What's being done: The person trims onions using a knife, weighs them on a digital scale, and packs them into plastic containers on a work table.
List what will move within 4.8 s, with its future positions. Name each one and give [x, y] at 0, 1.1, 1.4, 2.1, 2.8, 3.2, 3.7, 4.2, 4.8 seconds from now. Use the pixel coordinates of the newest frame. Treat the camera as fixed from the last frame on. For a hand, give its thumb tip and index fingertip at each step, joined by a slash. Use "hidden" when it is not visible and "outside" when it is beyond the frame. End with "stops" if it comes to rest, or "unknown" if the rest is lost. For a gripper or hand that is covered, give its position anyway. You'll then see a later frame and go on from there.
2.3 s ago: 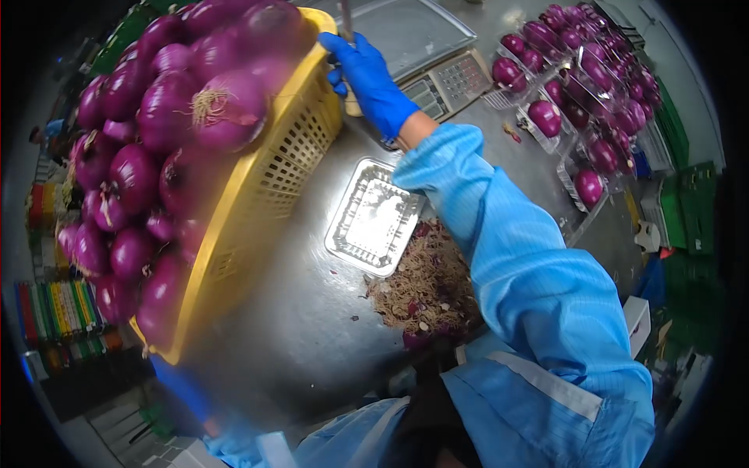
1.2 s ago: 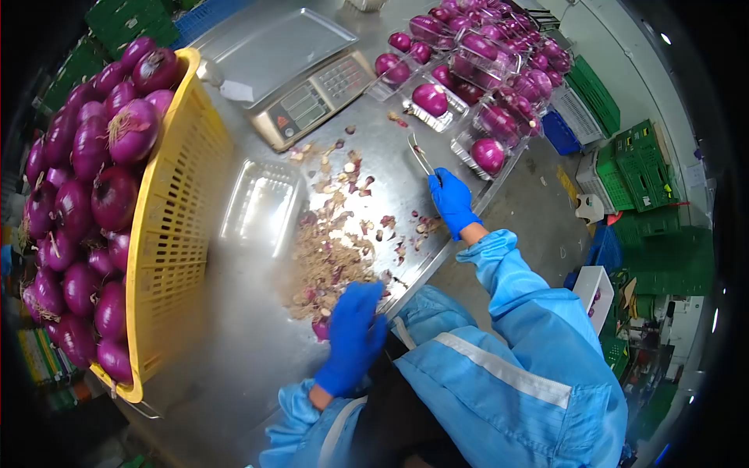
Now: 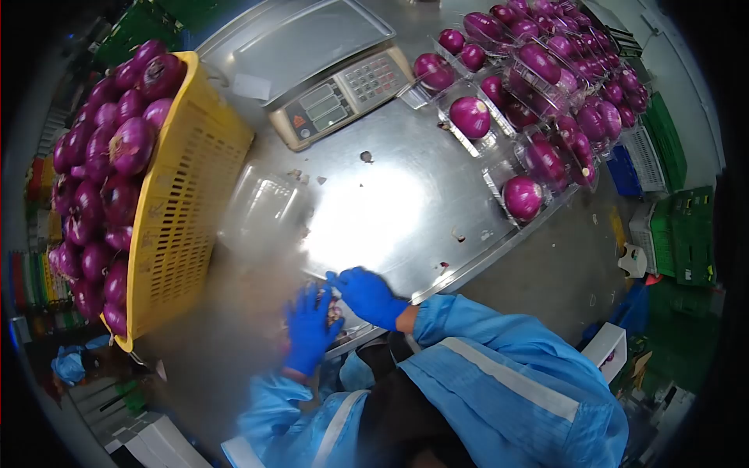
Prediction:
curved knife: [328, 281] [400, 214] [397, 209] [349, 262] [374, 262] [366, 254] [383, 235] [394, 243] [434, 242]
pile of onion trimmings: [275, 307] hidden hidden [220, 338] stops
white paper slip: [250, 87] [253, 122] [233, 175] [206, 300] stops
left hand: [342, 321]/[327, 289] [240, 113]/[241, 111] [209, 203]/[197, 197] [364, 428]/[390, 399] [289, 377]/[278, 352] [265, 319]/[251, 293] [265, 259]/[262, 242] [259, 255]/[258, 239] [272, 250]/[270, 244]
right hand: [351, 293]/[334, 275] [407, 239]/[407, 228] [403, 233]/[400, 220] [361, 291]/[350, 267] [383, 289]/[375, 265] [375, 279]/[367, 259] [388, 262]/[384, 249] [398, 268]/[395, 254] [424, 262]/[416, 244]

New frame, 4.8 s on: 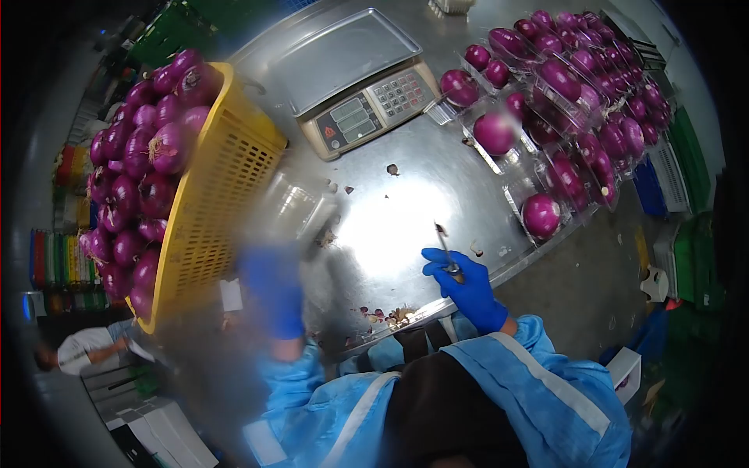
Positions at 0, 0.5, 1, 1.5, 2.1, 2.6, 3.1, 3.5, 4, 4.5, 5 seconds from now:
curved knife: [448, 255] [447, 240] [364, 266] [345, 318] [368, 321] [340, 341] [340, 353] [373, 298] [376, 296] [435, 183] [454, 189]
clear plastic tray: [293, 211] [428, 211] stops
red onion: [171, 147] [171, 147] [171, 141] [294, 320] [319, 349] [320, 334] [337, 351] [332, 367] [377, 289] [449, 198] [448, 198]
left hand: [297, 252]/[295, 247] [400, 246]/[400, 203] [178, 151]/[187, 119] [280, 342]/[275, 281] [318, 363]/[308, 318] [277, 345]/[315, 322] [307, 340]/[345, 340] [299, 352]/[337, 341] [348, 288]/[370, 275] [438, 259]/[428, 229] [157, 242]/[134, 221]
right hand: [437, 274]/[431, 256] [436, 272]/[431, 252] [384, 291]/[369, 262] [373, 322]/[364, 300] [384, 323]/[388, 316] [359, 340]/[363, 322] [362, 352]/[369, 328] [385, 316]/[393, 307] [377, 325]/[370, 258] [447, 208]/[448, 174] [445, 204]/[447, 165]

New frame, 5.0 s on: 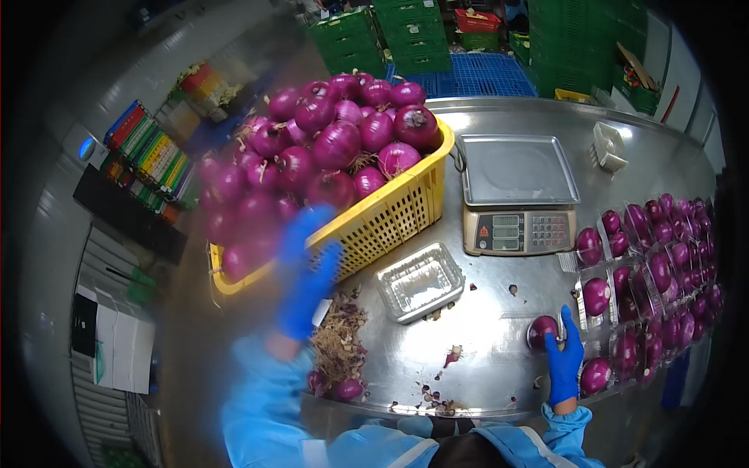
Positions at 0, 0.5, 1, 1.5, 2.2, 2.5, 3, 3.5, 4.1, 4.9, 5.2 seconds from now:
curved knife: [559, 331] [488, 356] [479, 361] [419, 409] [413, 420] [417, 411] [462, 401] [533, 357] [565, 343] [633, 318] [631, 328]
clear plastic tray: [527, 336] [527, 336] [527, 336] [527, 336] [527, 336] [527, 336] [527, 336] [527, 336] [529, 340] [622, 291] [625, 286]
red onion: [543, 333] [543, 332] [543, 332] [543, 332] [543, 332] [543, 332] [543, 332] [543, 332] [546, 341] [632, 302] [635, 300]
red onion: [270, 138] [314, 100] [385, 292] [412, 413] [400, 397] [414, 408] [464, 397] [533, 342] [523, 338] [629, 272] [634, 270]
left hand: [338, 246]/[328, 213] [315, 121]/[338, 89] [375, 307]/[369, 251] [387, 401]/[403, 387] [375, 393]/[398, 387] [375, 397]/[414, 396] [437, 391]/[449, 377] [500, 355]/[502, 329] [493, 344]/[497, 349] [606, 252]/[603, 252] [599, 253]/[599, 256]
right hand: [547, 339]/[565, 311] [483, 369]/[492, 345] [478, 379]/[484, 358] [443, 415]/[452, 399] [434, 425]/[446, 406] [436, 418]/[447, 402] [452, 417]/[473, 371] [528, 362]/[551, 338] [548, 363]/[556, 350] [610, 327]/[628, 323] [617, 330]/[635, 324]

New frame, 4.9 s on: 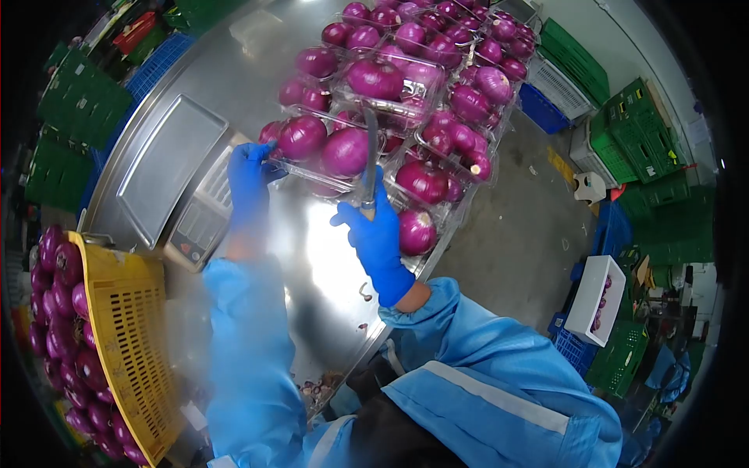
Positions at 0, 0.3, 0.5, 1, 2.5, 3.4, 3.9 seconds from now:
curved knife: [370, 164] [374, 177] [385, 157] [543, 128] [458, 141] [270, 332] [250, 347]
clear plastic tray: [322, 158] [321, 150] [316, 156] [491, 77] [464, 73] hidden hidden
red onion: [348, 152] [349, 148] [343, 158] [517, 88] [488, 77] hidden hidden
red onion: [302, 137] [300, 133] [291, 143] [467, 66] hidden hidden hidden
left hand: [264, 148]/[264, 150] [260, 157]/[266, 157] [242, 182]/[246, 182] [433, 138]/[428, 114] [208, 357]/[202, 348] [315, 321]/[314, 309] unknown
right hand: [342, 207]/[374, 170] [349, 208]/[379, 166] [364, 195]/[383, 160] [530, 116]/[526, 114] [440, 143]/[431, 126] [281, 367]/[264, 356] [259, 376]/[247, 364]

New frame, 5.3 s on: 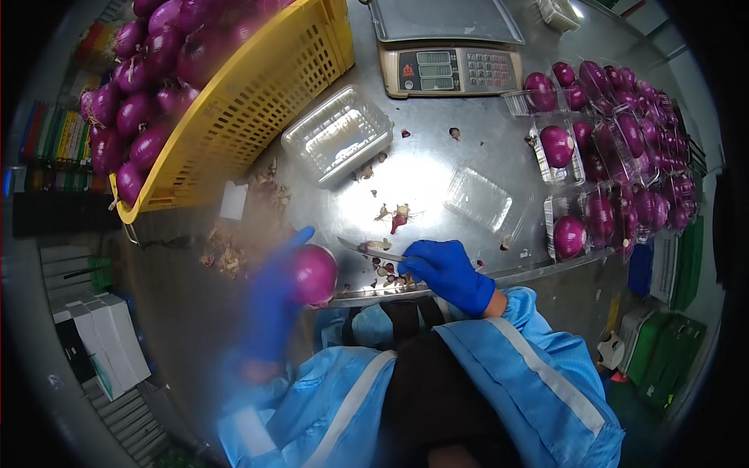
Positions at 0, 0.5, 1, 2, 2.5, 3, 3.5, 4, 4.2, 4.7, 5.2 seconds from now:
curved knife: [380, 253] [363, 276] [389, 262] [488, 81] [515, 22] [352, 258] [378, 252] [342, 284] [343, 290] [388, 234] [518, 33]
red onion: [309, 275] [332, 280] [302, 282] [472, 10] [473, 21] stops
red onion: hidden hidden hidden hidden [80, 122] [332, 244] [300, 280] [326, 283] [332, 288] [320, 275] [404, 128]
left hand: [290, 273]/[305, 242] [287, 273]/[346, 261] [278, 280]/[305, 262] [95, 118]/[97, 76] [94, 123]/[70, 101] [333, 266]/[328, 206] [293, 299]/[292, 246] [309, 288]/[337, 263] [284, 283]/[341, 266] [286, 273]/[314, 250] [426, 120]/[393, 83]
right hand: [406, 262]/[407, 263] [376, 292]/[393, 263] [388, 279]/[390, 258] [462, 10]/outside [492, 30]/[506, 20] [384, 259]/[397, 237] [401, 259]/[406, 256] [366, 294]/[383, 266] [369, 289]/[386, 266] [396, 247]/[398, 236] [496, 46]/[514, 29]

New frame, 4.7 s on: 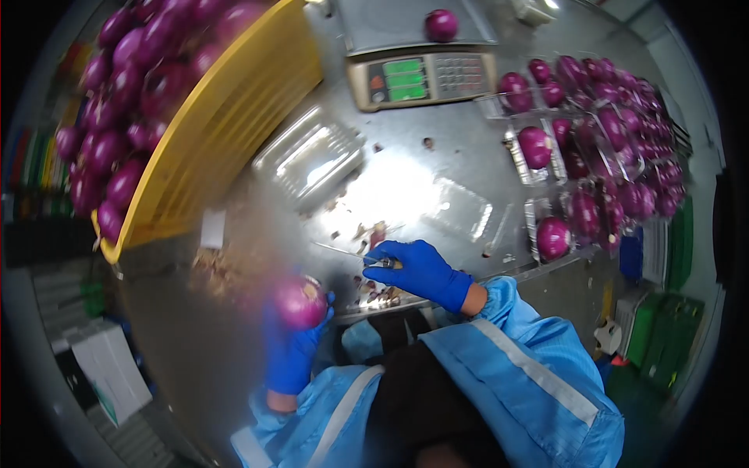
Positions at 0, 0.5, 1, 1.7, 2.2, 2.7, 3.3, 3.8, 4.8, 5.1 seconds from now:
curved knife: [363, 257] [488, 35] [468, 43] [494, 242] [612, 235] [657, 250] [657, 238] [674, 262] [532, 222] [539, 226]
clear plastic tray: [458, 209] [458, 209] [458, 209] [458, 217] [555, 207] [651, 202] [652, 194] stops
red onion: [441, 26] [441, 26] [457, 45] [474, 223] [570, 219] [655, 216] [656, 206] stops
red onion: [300, 302] [371, 148] [425, 124] [447, 205] [549, 188] [655, 187] [652, 180] stops
left hand: [266, 305]/[292, 277] [388, 146]/[355, 105] [443, 136]/[425, 92] [425, 216]/[423, 200] [521, 206]/[519, 183] [479, 233]/[484, 216] [479, 245]/[484, 231] [329, 199]/[317, 165] [475, 99]/[473, 117] [487, 121]/[487, 116]
right hand: [372, 271]/[373, 258] [465, 51]/[484, 31] [449, 58]/[471, 30] [484, 248]/[493, 239] [584, 248]/[580, 236] [652, 237]/[651, 237] [661, 222]/[656, 222] [666, 241]/[665, 232] [523, 237]/[515, 230] [535, 243]/[526, 237]

